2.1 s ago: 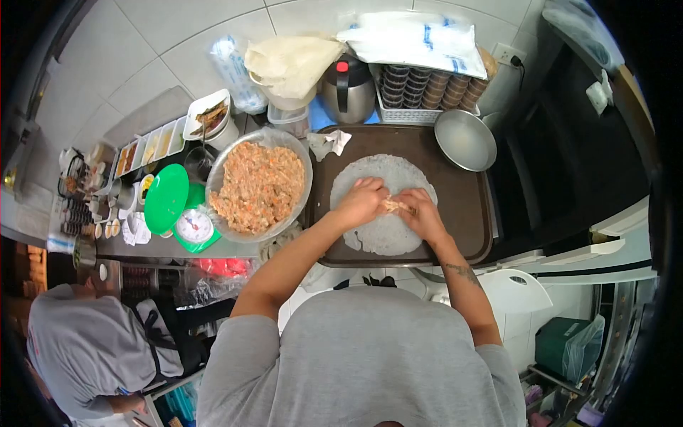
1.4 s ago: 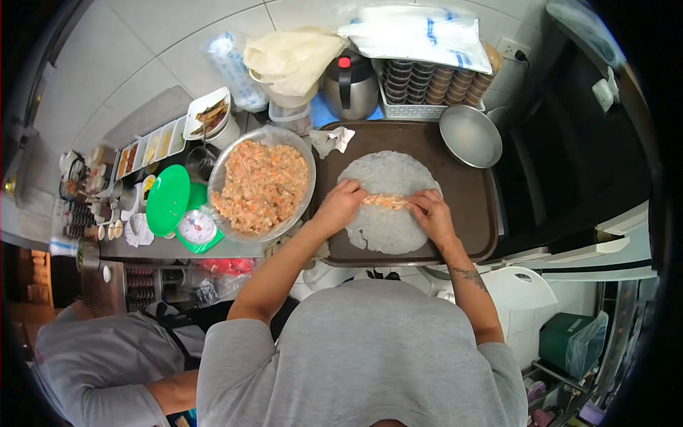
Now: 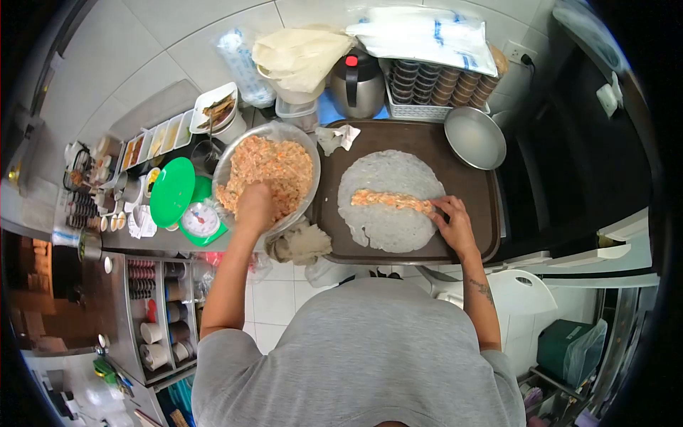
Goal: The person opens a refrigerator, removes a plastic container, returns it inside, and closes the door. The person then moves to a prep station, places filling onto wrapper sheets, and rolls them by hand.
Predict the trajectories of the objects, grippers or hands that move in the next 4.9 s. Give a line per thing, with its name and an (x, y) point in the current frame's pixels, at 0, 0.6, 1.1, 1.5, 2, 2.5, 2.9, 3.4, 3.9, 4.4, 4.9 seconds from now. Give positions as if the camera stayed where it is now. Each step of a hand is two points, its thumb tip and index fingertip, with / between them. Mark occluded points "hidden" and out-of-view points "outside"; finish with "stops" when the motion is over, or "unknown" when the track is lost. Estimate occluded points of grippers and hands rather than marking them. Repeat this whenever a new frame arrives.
portion of orange minced filling: (392, 200) (392, 200) (400, 202) (402, 202) (400, 202) (382, 199) (377, 199) (380, 198) (379, 199) (387, 200) (389, 200)
left hand: (268, 197)/(268, 193) (380, 195)/(379, 185) (404, 201)/(406, 200) (393, 202)/(400, 200) (392, 209)/(397, 196) (364, 205)/(371, 190) (355, 201)/(365, 189) (361, 197)/(364, 192) (364, 199)/(369, 189) (357, 202)/(367, 188) (360, 204)/(369, 188)
right hand: (434, 216)/(433, 202) (434, 216)/(434, 202) (421, 211)/(421, 201) (424, 211)/(425, 198) (405, 214)/(405, 194) (385, 208)/(386, 186) (371, 206)/(371, 189) (382, 203)/(383, 190) (383, 206)/(381, 189) (404, 210)/(403, 185) (403, 210)/(403, 191)

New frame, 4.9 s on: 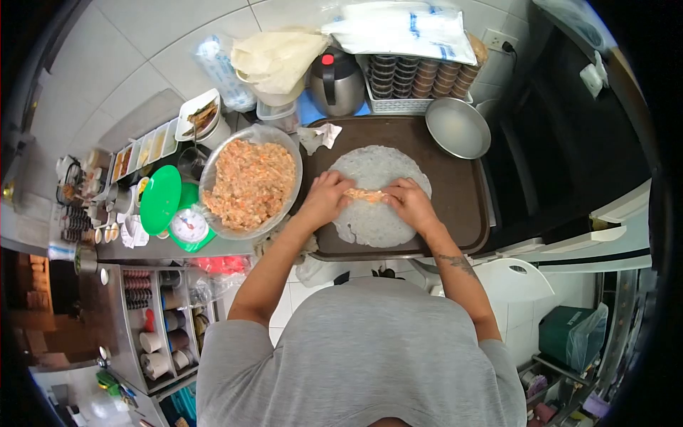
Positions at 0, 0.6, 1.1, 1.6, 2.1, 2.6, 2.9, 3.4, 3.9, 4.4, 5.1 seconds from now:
white spring roll wrapper: (379, 196) (375, 195) (377, 187) (377, 189) (376, 176) (381, 174) (380, 175) stops
left hand: (344, 201)/(352, 184) (358, 239)/(364, 231) (345, 204)/(352, 190) (346, 212)/(353, 197) (365, 176)/(363, 170) (370, 175)/(370, 166) (345, 146)/(348, 144) (352, 198)/(357, 184) (348, 196)/(351, 181) (352, 202)/(355, 188) (341, 199)/(349, 186)
right hand: (387, 204)/(386, 186) (400, 213)/(399, 183) (399, 229)/(387, 215) (395, 233)/(383, 220) (393, 175)/(392, 170) (386, 204)/(384, 183) (378, 208)/(375, 182) (381, 208)/(378, 185) (389, 207)/(389, 185) (374, 213)/(376, 185) (388, 212)/(389, 188)

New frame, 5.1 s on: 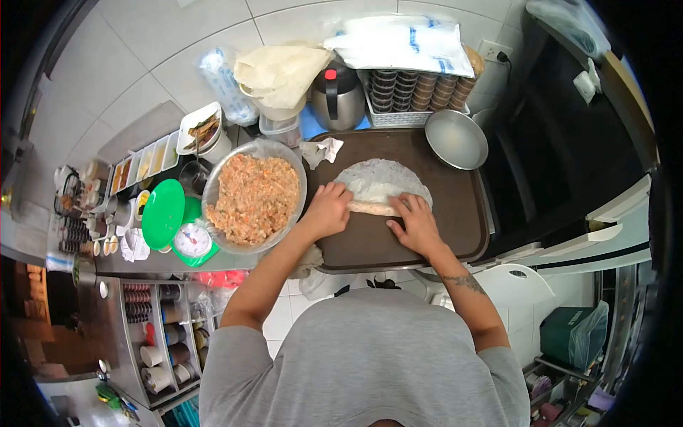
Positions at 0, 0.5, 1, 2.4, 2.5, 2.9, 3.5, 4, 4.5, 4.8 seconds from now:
white spring roll wrapper: (380, 191) (381, 191) (380, 190) (380, 183) (380, 183) (380, 182) (381, 180) (382, 178) stops
left hand: (345, 213)/(352, 199) (352, 212)/(354, 198) (357, 217)/(359, 203) (375, 206)/(384, 194) (372, 204)/(383, 191) (371, 201)/(381, 189) (368, 193)/(379, 182) (364, 189)/(375, 177) (364, 187)/(373, 175) (363, 184)/(374, 172)
right hand: (391, 224)/(392, 201) (399, 223)/(400, 203) (388, 221)/(386, 201) (395, 211)/(392, 194) (394, 213)/(389, 195) (395, 202)/(391, 185) (404, 193)/(401, 180) (404, 195)/(392, 181) (400, 192)/(388, 177) (399, 185)/(395, 170)

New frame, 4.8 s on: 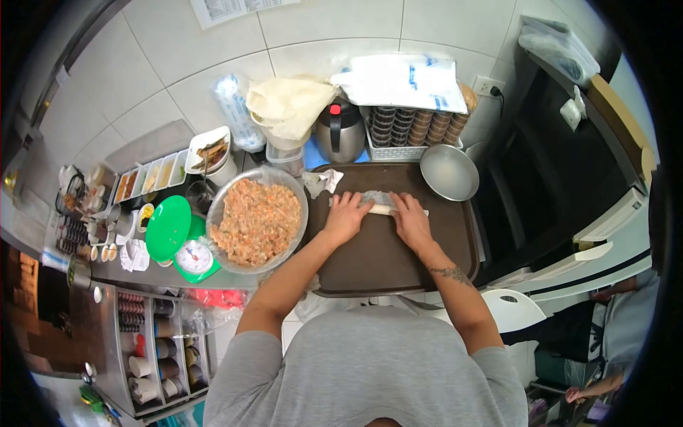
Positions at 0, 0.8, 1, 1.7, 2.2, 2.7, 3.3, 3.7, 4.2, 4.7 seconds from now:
white spring roll wrapper: (379, 205) (378, 198) (377, 196) (377, 195) (378, 201) (407, 214) (426, 217) (436, 222) (434, 219) (425, 215)
left hand: (360, 214)/(371, 203) (364, 204)/(372, 192) (365, 201)/(373, 188) (362, 200)/(371, 187) (368, 202)/(369, 198) (409, 203)/(404, 196) (422, 201)/(433, 192) (433, 178)/(442, 178) (429, 172)/(442, 168) (397, 202)/(421, 194)
right hand: (394, 215)/(390, 201) (392, 206)/(384, 191) (388, 206)/(381, 190) (388, 206)/(381, 190) (378, 206)/(386, 196) (386, 210)/(388, 201) (408, 199)/(407, 202) (424, 196)/(427, 204) (425, 183)/(425, 195) (408, 198)/(412, 206)

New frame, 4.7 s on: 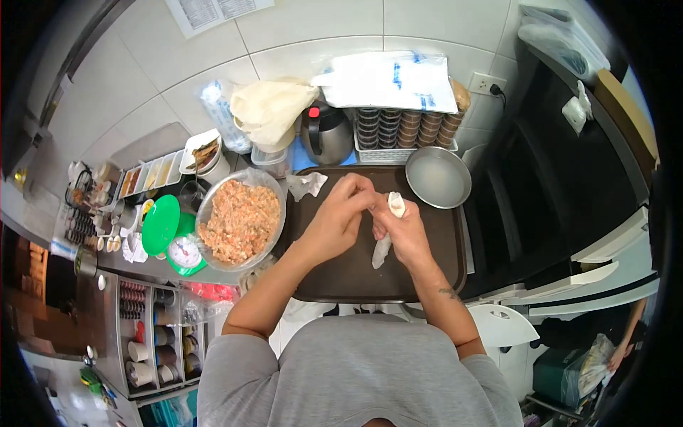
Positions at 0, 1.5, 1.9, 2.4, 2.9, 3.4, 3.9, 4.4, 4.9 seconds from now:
white spring roll wrapper: (388, 226) (349, 238) (399, 241) (404, 232) (389, 224) (349, 249) (331, 229) (318, 233) (348, 246)
left hand: (358, 212)/(381, 204) (328, 217)/(352, 207) (405, 184)/(417, 184) (394, 190)/(414, 191) (376, 241)/(378, 238) (332, 240)/(343, 227) (318, 236)/(326, 224) (305, 223)/(314, 214) (337, 235)/(354, 230)
right hand: (372, 207)/(375, 216) (335, 209)/(336, 218) (388, 204)/(394, 224) (398, 191)/(400, 204) (455, 190)/(433, 175) (348, 270)/(342, 255) (313, 235)/(319, 230) (304, 228)/(308, 231) (334, 234)/(334, 248)

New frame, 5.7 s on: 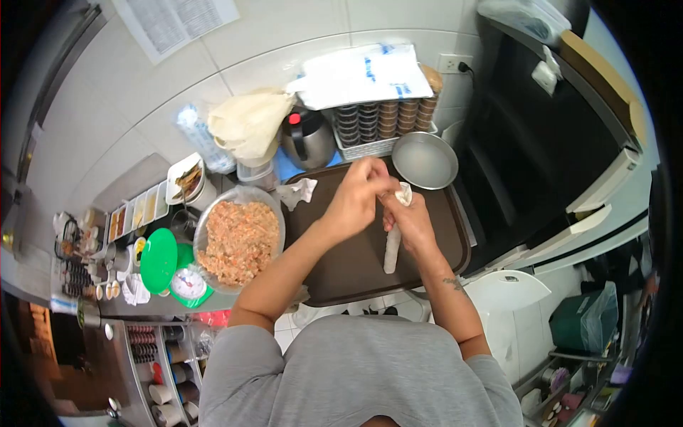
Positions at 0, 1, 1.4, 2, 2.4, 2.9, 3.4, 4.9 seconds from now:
white spring roll wrapper: (396, 227) (328, 250) (344, 250) (363, 242) (396, 226) (413, 223) (375, 224) (363, 235)
left hand: (373, 192)/(396, 184) (320, 236)/(326, 227) (335, 229)/(340, 224) (349, 224)/(365, 215) (389, 180)/(401, 174) (391, 193)/(413, 192) (361, 251)/(365, 233) (398, 190)/(398, 182)
right hand: (381, 194)/(385, 208) (309, 249)/(314, 250) (327, 239)/(326, 239) (348, 218)/(348, 222) (376, 204)/(387, 220) (395, 194)/(399, 205) (406, 186)/(392, 186) (373, 225)/(372, 222)

